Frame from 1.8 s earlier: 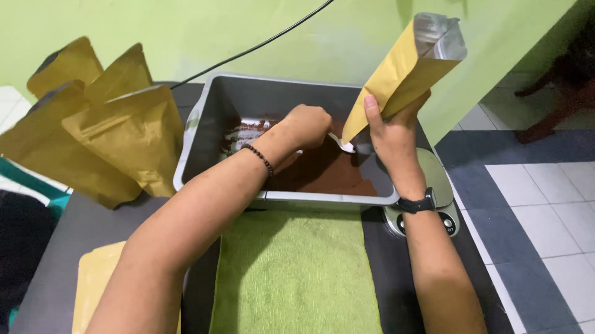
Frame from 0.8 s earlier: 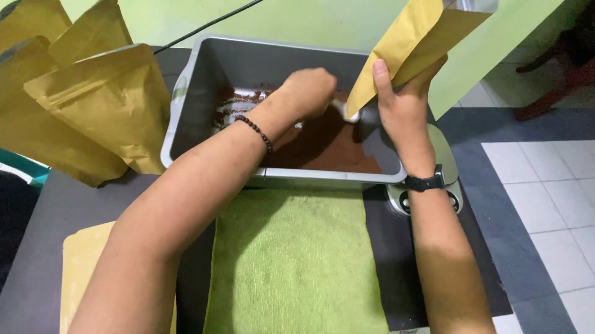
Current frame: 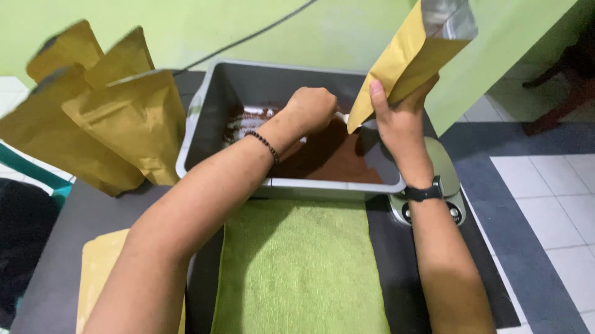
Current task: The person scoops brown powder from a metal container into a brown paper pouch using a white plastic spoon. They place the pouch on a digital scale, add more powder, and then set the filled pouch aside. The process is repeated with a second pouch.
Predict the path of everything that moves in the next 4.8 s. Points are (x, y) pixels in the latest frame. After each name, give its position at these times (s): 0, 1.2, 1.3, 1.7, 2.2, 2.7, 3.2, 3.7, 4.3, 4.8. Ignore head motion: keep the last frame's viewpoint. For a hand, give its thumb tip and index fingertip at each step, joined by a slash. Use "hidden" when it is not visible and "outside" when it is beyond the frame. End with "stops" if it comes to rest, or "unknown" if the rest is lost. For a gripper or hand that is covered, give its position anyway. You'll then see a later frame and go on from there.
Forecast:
open brown paper pouch: (415, 54) (415, 58) (417, 56) (414, 60) (415, 57) (418, 56) (414, 61) (413, 64) (417, 59) (438, 46)
white plastic spoon: (342, 117) (345, 107) (339, 117) (345, 102) (343, 112) (341, 123) (339, 135) (327, 141) (314, 122) (334, 108)
left hand: (329, 114)/(325, 115) (331, 113)/(335, 99) (324, 119)/(331, 108) (330, 107)/(335, 97) (325, 99)/(322, 95) (319, 107)/(309, 98) (335, 116)/(316, 116) (326, 124)/(308, 121) (309, 109)/(299, 103) (323, 108)/(330, 94)
right hand: (369, 76)/(432, 58) (369, 80)/(425, 58) (372, 77)/(431, 55) (377, 80)/(417, 61) (368, 79)/(429, 58) (375, 77)/(430, 54) (378, 84)/(417, 63) (379, 84)/(417, 66) (375, 78)/(433, 53) (382, 73)/(459, 45)

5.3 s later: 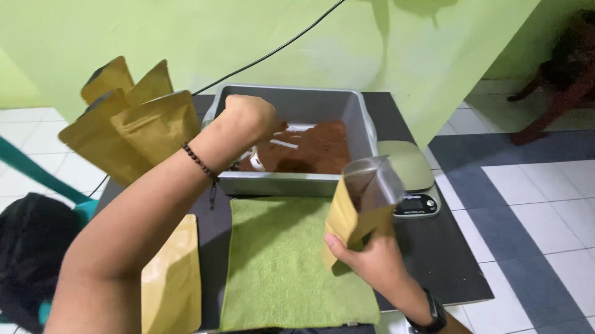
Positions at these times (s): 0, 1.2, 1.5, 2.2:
open brown paper pouch: (361, 209) (340, 218) stops
white plastic spoon: (255, 158) (201, 164) stops
left hand: (277, 126)/(263, 134) (263, 315)/(252, 249) outside/(277, 284) (267, 297)/(252, 248)
right hand: (329, 240)/(362, 199) (307, 274)/(362, 199) (313, 290)/(368, 218) (324, 277)/(344, 231)

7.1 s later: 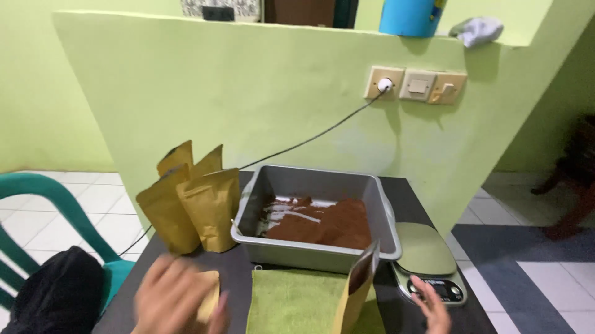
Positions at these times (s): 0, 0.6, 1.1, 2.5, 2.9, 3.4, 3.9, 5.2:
open brown paper pouch: (358, 289) (355, 272) (465, 180) (470, 209) (464, 210) (473, 208) (460, 206) (453, 204)
white plastic spoon: (236, 225) hidden hidden (347, 189) (355, 187) (358, 194) stops
left hand: (226, 295)/(217, 281) (258, 222)/(244, 218) (271, 209)/(266, 207) (340, 175)/(330, 178) (345, 176)/(338, 181) (349, 186)/(338, 189) (342, 191)/(338, 187) (346, 192)/(345, 189)
right hand: (431, 290)/(417, 279) (331, 303)/(388, 244) (435, 184)/(487, 172) (442, 216)/(498, 206) (438, 217)/(493, 207) (443, 213)/(497, 201) (431, 210)/(469, 196) (423, 208)/(477, 197)

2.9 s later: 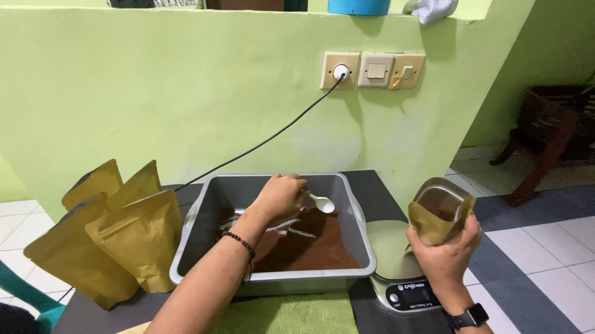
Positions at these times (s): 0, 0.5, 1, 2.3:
open brown paper pouch: (438, 215) (447, 213) (433, 212) (426, 210)
left hand: (307, 192)/(299, 198) (313, 202)/(301, 207) (307, 207)/(302, 202) (311, 209)/(309, 204)
right hand: (412, 228)/(468, 211) (416, 223)/(472, 205) (404, 222)/(442, 203) (395, 220)/(449, 201)

